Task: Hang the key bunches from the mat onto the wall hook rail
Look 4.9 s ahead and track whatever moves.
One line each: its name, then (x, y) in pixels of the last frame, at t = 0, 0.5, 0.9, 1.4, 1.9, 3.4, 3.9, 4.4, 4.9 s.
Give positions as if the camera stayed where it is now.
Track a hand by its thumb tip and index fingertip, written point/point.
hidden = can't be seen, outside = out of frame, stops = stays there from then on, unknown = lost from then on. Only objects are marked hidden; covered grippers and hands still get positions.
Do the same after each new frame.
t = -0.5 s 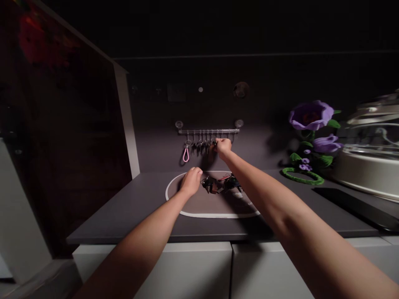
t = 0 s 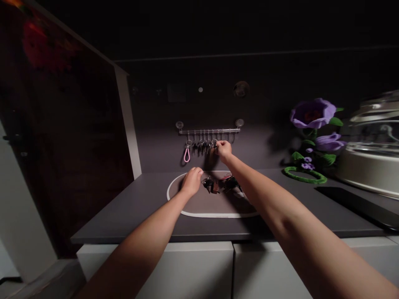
black key bunch with reddish-brown strap: (211, 186) (211, 186) (211, 186) (211, 186) (212, 185) (213, 181) (210, 179) (214, 178) (222, 162)
left hand: (200, 172)/(203, 176) (201, 172)/(204, 175) (203, 173)/(205, 172) (209, 176)/(208, 177) (206, 180)/(208, 181) (212, 165)/(212, 168) (210, 160)/(209, 164) (213, 160)/(212, 163) (210, 162)/(211, 165)

